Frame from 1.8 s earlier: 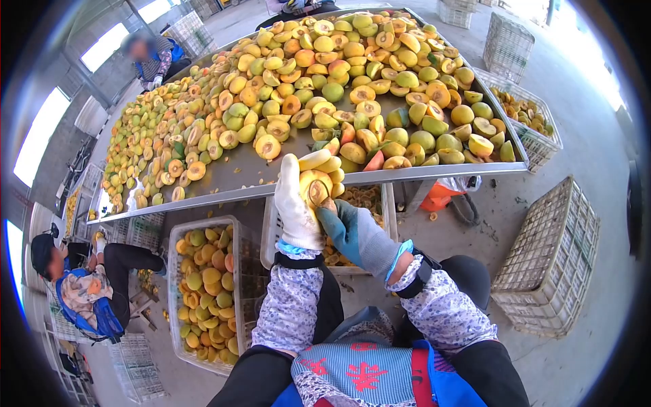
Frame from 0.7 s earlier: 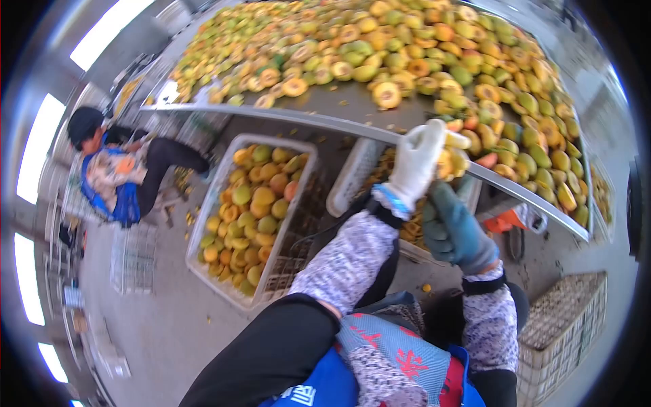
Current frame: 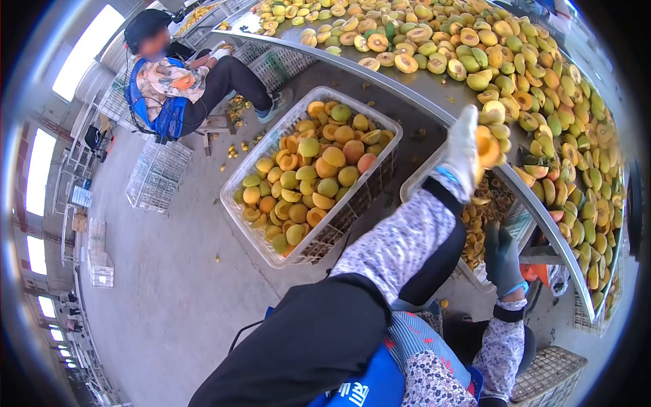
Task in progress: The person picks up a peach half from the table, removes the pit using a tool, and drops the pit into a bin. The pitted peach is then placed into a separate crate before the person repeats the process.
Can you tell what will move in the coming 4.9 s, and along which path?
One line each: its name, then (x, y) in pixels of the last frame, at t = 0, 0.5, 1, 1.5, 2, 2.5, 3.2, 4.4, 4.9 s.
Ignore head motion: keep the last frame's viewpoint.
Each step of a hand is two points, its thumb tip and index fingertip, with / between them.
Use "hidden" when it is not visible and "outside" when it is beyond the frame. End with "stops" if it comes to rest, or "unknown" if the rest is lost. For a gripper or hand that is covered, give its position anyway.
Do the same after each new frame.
pitting tool with metal loop: hidden hidden hidden hidden hidden hidden (493, 220) (541, 199) (534, 203)
yellow peach half: (494, 113) (494, 113) (494, 113) (494, 113) (494, 113) (494, 113) (528, 108) (521, 168) (514, 176)
left hand: (472, 108)/(499, 123) (340, 162)/(340, 145) (317, 111)/(312, 108) (349, 157)/(345, 131) (284, 126)/(284, 126) (292, 132)/(282, 124) (545, 113)/(539, 102) (553, 151)/(558, 150) (545, 154)/(554, 155)
right hand: (492, 229)/(489, 236) (476, 230)/(482, 234) (467, 232)/(474, 235) (463, 231)/(470, 230) (462, 231)/(469, 229) (463, 233)/(468, 234) (491, 225)/(495, 228) (538, 203)/(531, 205) (532, 207)/(524, 202)

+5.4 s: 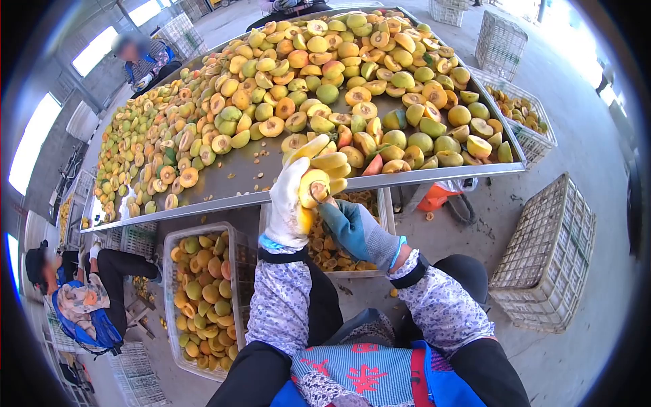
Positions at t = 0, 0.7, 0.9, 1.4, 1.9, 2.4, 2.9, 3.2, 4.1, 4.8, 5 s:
pitting tool with metal loop: (328, 199) (316, 206) (319, 215) (331, 238) (333, 217) (327, 194) (326, 208) (325, 217) (341, 224) (334, 200) (323, 193)
yellow peach half: (313, 188) (316, 197) (324, 199) (227, 221) hidden hidden hidden hidden hidden hidden hidden
greenish-yellow peach half: (294, 144) (294, 144) (294, 144) (294, 144) (295, 157) (317, 184) (320, 198) (317, 207) (226, 227) hidden hidden
yellow peach half: hidden (290, 154) (290, 154) (290, 154) (290, 154) (290, 154) (290, 154) (290, 154) (290, 154) (286, 157) (312, 205)
left hand: (298, 156)/(321, 141) (307, 164)/(333, 155) (325, 171)/(349, 173) (206, 202)/(216, 190) (305, 155)/(279, 142) (282, 165)/(308, 145) (309, 171)/(314, 151) (302, 167)/(327, 159) (209, 203)/(215, 194) (293, 147)/(285, 137) (289, 166)/(294, 147)
right hand: (319, 205)/(318, 226) (325, 210)/(331, 250) (324, 219)/(328, 255) (331, 234)/(344, 240) (330, 225)/(341, 222) (321, 205)/(327, 206) (320, 217)/(317, 218) (318, 224)/(317, 233) (337, 232)/(347, 231) (328, 211)/(335, 211) (318, 205)/(321, 203)

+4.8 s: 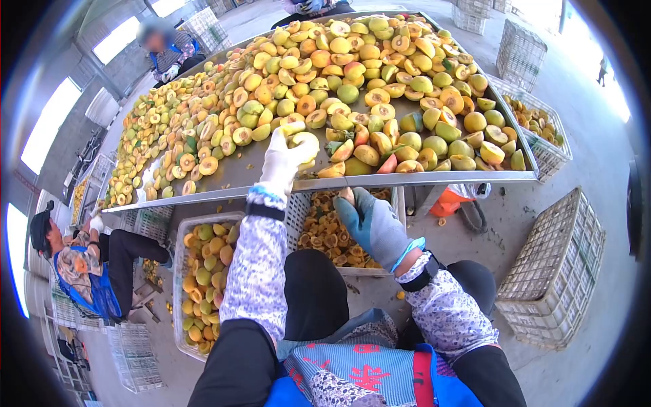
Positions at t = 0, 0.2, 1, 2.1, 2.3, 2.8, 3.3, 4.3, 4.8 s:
pitting tool with metal loop: (347, 194) (337, 186) (339, 210) hidden hidden (344, 222) (356, 206) (346, 187) (335, 206)
yellow peach half: (303, 146) (321, 178) (329, 206) (281, 229) (239, 234) hidden hidden hidden hidden
yellow peach half: (293, 120) (293, 120) (293, 120) (293, 120) (293, 120) (293, 120) (293, 120) (323, 181) (324, 193)
left hand: (312, 142)/(304, 132) (306, 157)/(312, 141) (309, 161)/(337, 172) (330, 176)/(345, 187) (280, 163)/(305, 166) (219, 301)/(204, 292) (275, 124)/(261, 115) (319, 170)/(317, 151) (298, 163)/(327, 166)
right hand: (340, 204)/(347, 205) (331, 197)/(334, 196) (330, 217)/(327, 219) (340, 224)/(351, 256) (332, 229)/(335, 245) (341, 230)/(355, 230) (350, 213)/(360, 215) (341, 198)/(347, 197) (331, 214)/(331, 218)

